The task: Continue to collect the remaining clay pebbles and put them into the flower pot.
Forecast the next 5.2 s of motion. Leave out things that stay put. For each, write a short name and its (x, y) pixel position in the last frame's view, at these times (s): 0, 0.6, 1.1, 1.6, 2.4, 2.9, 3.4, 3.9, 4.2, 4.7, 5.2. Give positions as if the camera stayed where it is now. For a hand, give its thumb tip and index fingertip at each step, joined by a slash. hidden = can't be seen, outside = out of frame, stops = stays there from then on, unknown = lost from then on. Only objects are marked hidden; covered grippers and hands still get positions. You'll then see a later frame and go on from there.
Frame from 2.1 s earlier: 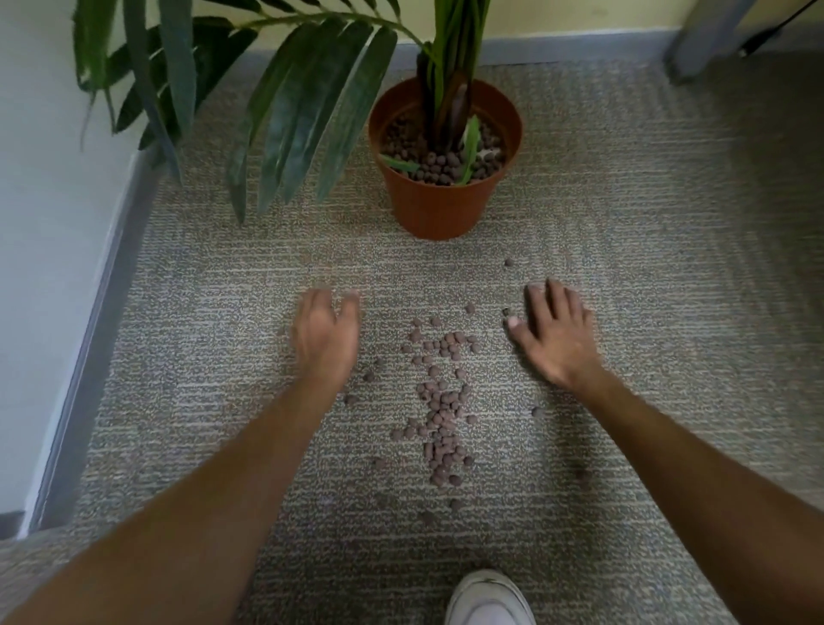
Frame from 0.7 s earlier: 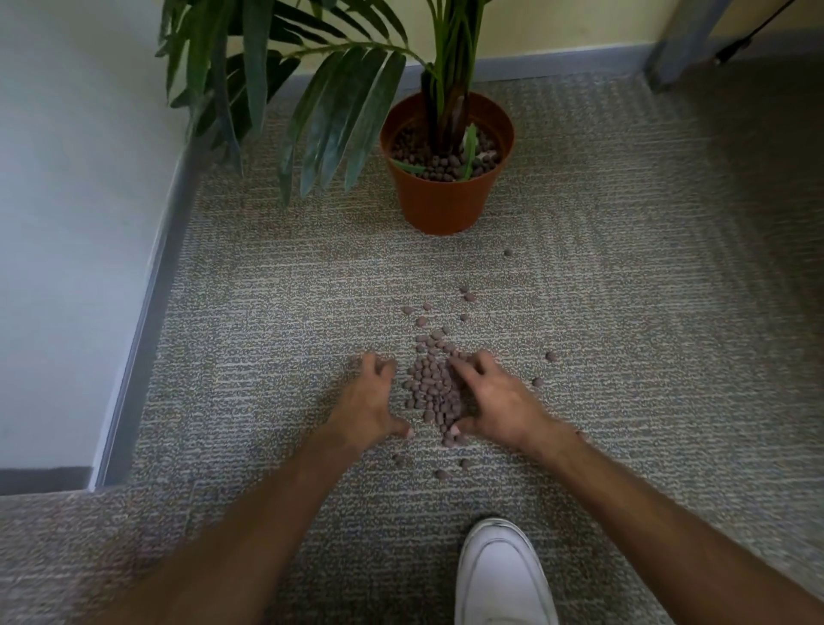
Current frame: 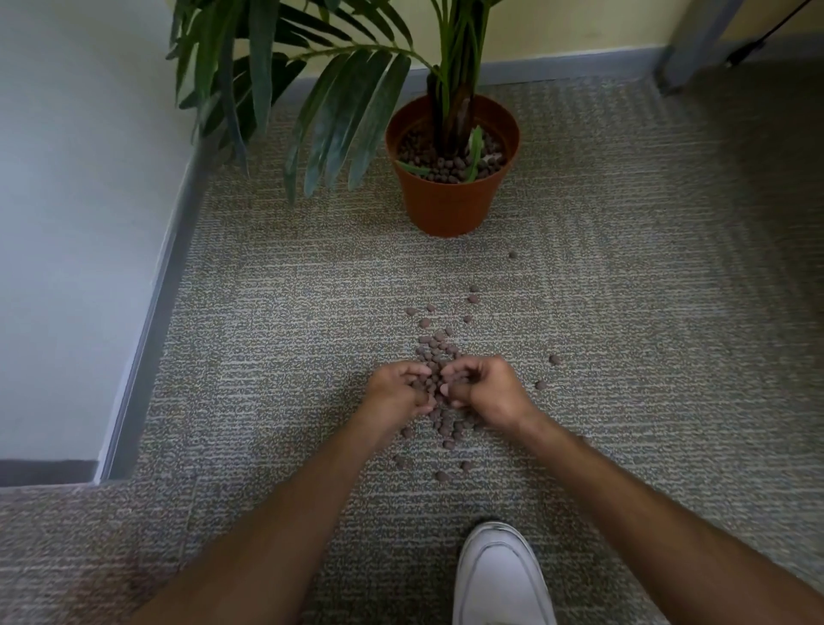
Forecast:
brown clay pebbles: (435, 384) (424, 326) (417, 213) (437, 155) (430, 366) (442, 377) (435, 391) (432, 388) (430, 386) (441, 379) (436, 358)
left hand: (428, 404)/(431, 377) (423, 321)/(437, 308) (419, 186)/(437, 187) (437, 115)/(453, 130) (426, 458)/(392, 381) (444, 484)/(394, 396) (445, 440)/(421, 343) (423, 442)/(404, 373) (433, 408)/(428, 388) (433, 394)/(435, 376) (440, 362)/(443, 352)
right hand: (445, 392)/(441, 378) (479, 290)/(473, 283) (481, 139)/(480, 131) (537, 205)/(524, 207) (434, 426)/(443, 366) (435, 457)/(457, 386) (435, 424)/(433, 346) (449, 418)/(437, 351) (438, 393)/(425, 364) (449, 401)/(434, 364) (447, 357)/(441, 338)

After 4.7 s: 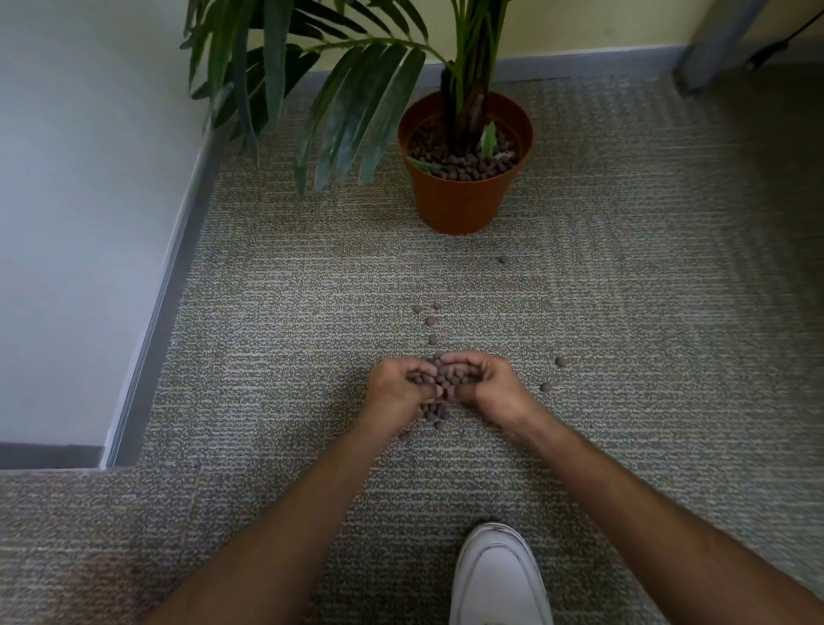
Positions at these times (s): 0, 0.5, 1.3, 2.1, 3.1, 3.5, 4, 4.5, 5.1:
brown clay pebbles: (445, 378) (441, 356) (430, 159) (439, 384) (438, 396) (445, 396) (447, 407) (456, 414) (464, 402)
left hand: (437, 393)/(440, 375) (445, 361)/(448, 351) (418, 146)/(438, 145) (439, 249)/(431, 229) (441, 430)/(417, 366) (446, 440)/(437, 392) (449, 436)/(438, 372) (459, 423)/(452, 395) (456, 421)/(462, 389)
right hand: (453, 401)/(439, 363) (452, 356)/(446, 337) (506, 132)/(497, 124) (565, 369)/(573, 346) (483, 415)/(500, 364) (460, 433)/(484, 369) (456, 452)/(449, 377) (461, 432)/(457, 394) (466, 423)/(462, 398)

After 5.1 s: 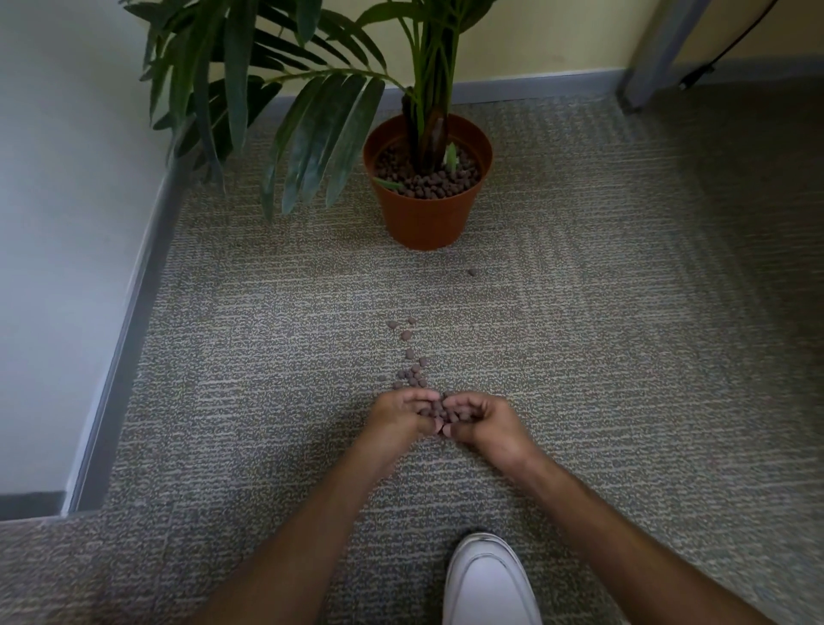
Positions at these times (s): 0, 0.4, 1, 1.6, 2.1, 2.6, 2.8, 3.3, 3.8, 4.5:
brown clay pebbles: (444, 414) (436, 378) (397, 179) (420, 384) (415, 366) (412, 390) (416, 391) (417, 395) (420, 371) (394, 200)
left hand: (436, 433)/(441, 401) (417, 374)/(437, 365) (376, 145)/(401, 155) (386, 149)/(394, 145) (399, 346)/(392, 317) (417, 420)/(393, 366) (416, 433)/(394, 371) (409, 408)/(415, 401) (402, 367)/(417, 357) (373, 167)/(401, 176)
right hand: (446, 435)/(441, 409) (459, 396)/(443, 368) (467, 155)/(460, 139) (464, 268)/(469, 259) (417, 337)/(406, 317) (442, 431)/(422, 354) (442, 430)/(418, 352) (423, 408)/(410, 391) (450, 389)/(422, 356) (479, 175)/(461, 150)

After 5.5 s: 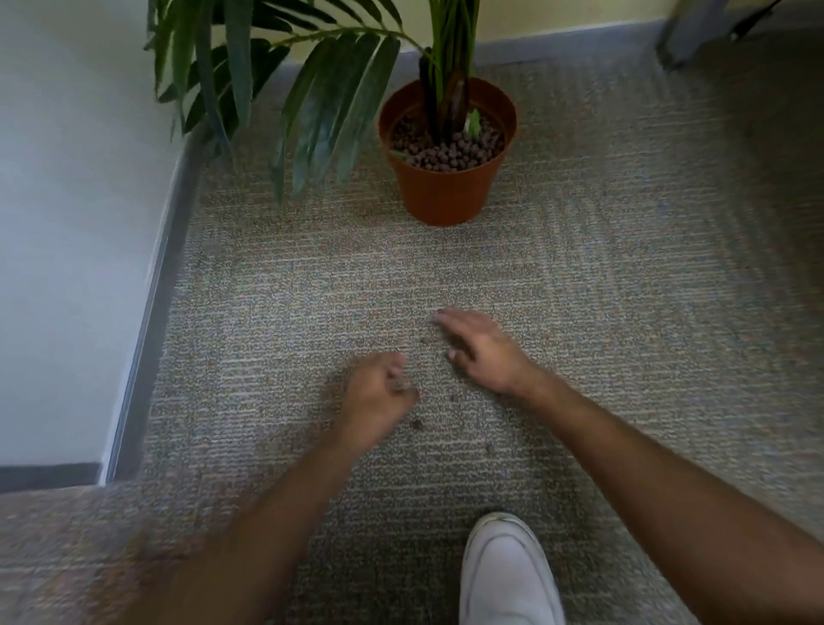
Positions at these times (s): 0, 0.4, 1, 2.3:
brown clay pebbles: (417, 424) (415, 431) (494, 441) (477, 327)
left hand: (421, 400)/(412, 375) (417, 442)/(426, 433) (433, 434)/(439, 429) (450, 346)/(443, 323)
right hand: (449, 354)/(429, 320) (451, 395)/(435, 382) (506, 473)/(490, 455) (480, 322)/(467, 315)

